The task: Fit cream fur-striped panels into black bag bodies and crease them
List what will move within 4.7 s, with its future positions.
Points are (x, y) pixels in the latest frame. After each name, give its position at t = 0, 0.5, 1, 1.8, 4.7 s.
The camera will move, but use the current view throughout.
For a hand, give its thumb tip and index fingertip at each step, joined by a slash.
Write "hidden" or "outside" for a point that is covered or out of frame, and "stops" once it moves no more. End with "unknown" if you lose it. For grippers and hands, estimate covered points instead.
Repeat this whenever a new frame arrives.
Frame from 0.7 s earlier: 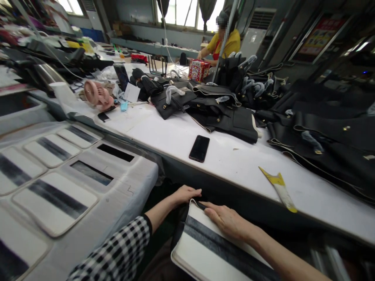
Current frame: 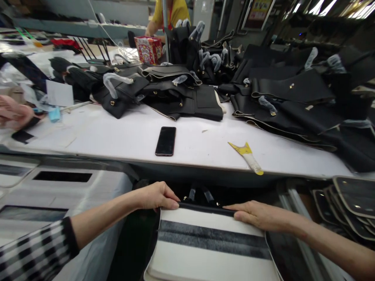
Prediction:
left hand: (179, 207)/(181, 206) (196, 209)/(195, 199) outside outside outside
right hand: (235, 215)/(223, 209) (206, 210)/(201, 201) outside outside unknown

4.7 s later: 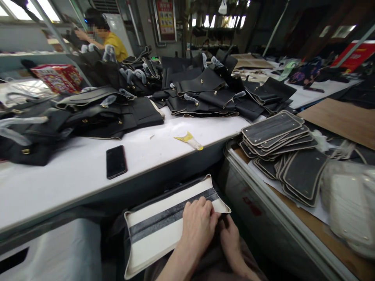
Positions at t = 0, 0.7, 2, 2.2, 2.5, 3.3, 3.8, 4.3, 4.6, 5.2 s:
black bag body with cream striped panel: (171, 219) (177, 214) (175, 216) (176, 216) (176, 217) (175, 214) (174, 215) (176, 214) (176, 215) (170, 217)
left hand: (216, 212)/(212, 214) (180, 243)/(184, 242) (164, 260)/(171, 252) (165, 264)/(173, 251) (166, 269)/(174, 252) (172, 243)/(172, 250) (173, 238)/(171, 248) (145, 261)/(146, 261) (137, 266)/(137, 266) (136, 258)/(134, 238)

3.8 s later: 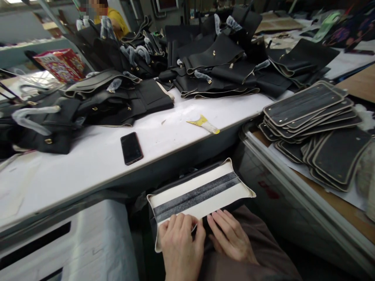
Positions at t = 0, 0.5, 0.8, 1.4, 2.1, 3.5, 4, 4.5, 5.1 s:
black bag body with cream striped panel: (197, 199) (198, 199) (199, 199) (193, 201) (205, 191) (221, 197) (220, 196) (216, 193) (217, 192)
yellow forked creasing tool: (204, 124) (204, 124) (204, 124) (204, 124) (204, 124) hidden hidden hidden (260, 212)
left hand: (199, 221)/(197, 230) (174, 240)/(174, 240) (167, 244)/(167, 244) (164, 236)/(159, 219) (176, 196)/(196, 184) (286, 190)/(260, 189) (278, 188)/(255, 196) (268, 197)/(259, 194) (246, 188)/(261, 185)
right hand: (214, 232)/(209, 219) (206, 239)/(198, 229) (193, 247)/(186, 236) (181, 250)/(175, 242) (213, 140)/(210, 135) unknown

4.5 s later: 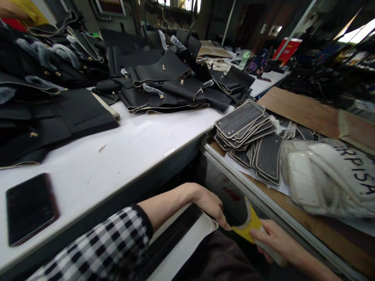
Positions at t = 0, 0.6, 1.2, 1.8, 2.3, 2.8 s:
black bag body with cream striped panel: (176, 244) (178, 239) (177, 237) (197, 216) (176, 249) (165, 251)
yellow forked creasing tool: hidden (226, 245) (220, 245) (213, 223) (199, 245) (238, 254)
left hand: (229, 233)/(222, 221) (208, 225)/(223, 207) (211, 227)/(216, 223) (203, 223)/(210, 218) (214, 232)/(210, 216) (206, 199)/(206, 192)

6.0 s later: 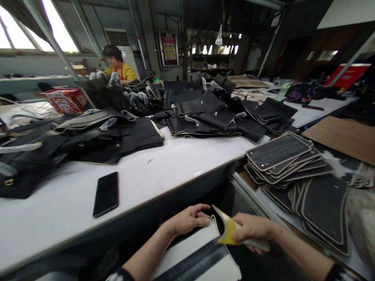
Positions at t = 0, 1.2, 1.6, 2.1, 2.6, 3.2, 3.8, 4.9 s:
black bag body with cream striped panel: (196, 259) (198, 255) (194, 262) (192, 271) (188, 267) (177, 274) outside outside
yellow forked creasing tool: hidden (221, 214) (222, 220) (224, 228) (227, 232) (221, 223) (154, 240) (113, 260)
left hand: (211, 224)/(212, 210) (213, 219)/(215, 215) (212, 219)/(212, 222) (214, 225)/(210, 229) (208, 221)/(214, 221) (186, 222)/(185, 221) (114, 273)/(128, 270) (102, 269)/(114, 262)

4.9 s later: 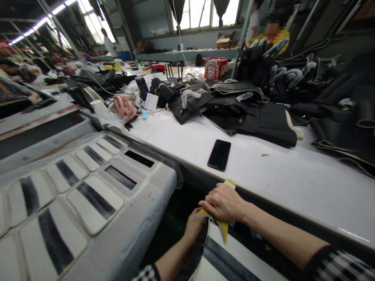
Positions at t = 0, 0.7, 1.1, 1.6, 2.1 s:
black bag body with cream striped panel: (229, 262) (232, 264) (232, 267) (230, 270) (229, 267)
yellow forked creasing tool: (220, 212) (221, 215) (223, 219) (230, 230) (236, 239)
left hand: (204, 204)/(207, 206) (211, 231)/(208, 218) (210, 229)/(209, 232) (211, 230)/(210, 242) (213, 220)/(222, 222)
right hand: (200, 202)/(213, 208) (200, 205)/(213, 210) (202, 208)/(214, 213) (206, 213)/(219, 222) (216, 215)/(226, 228)

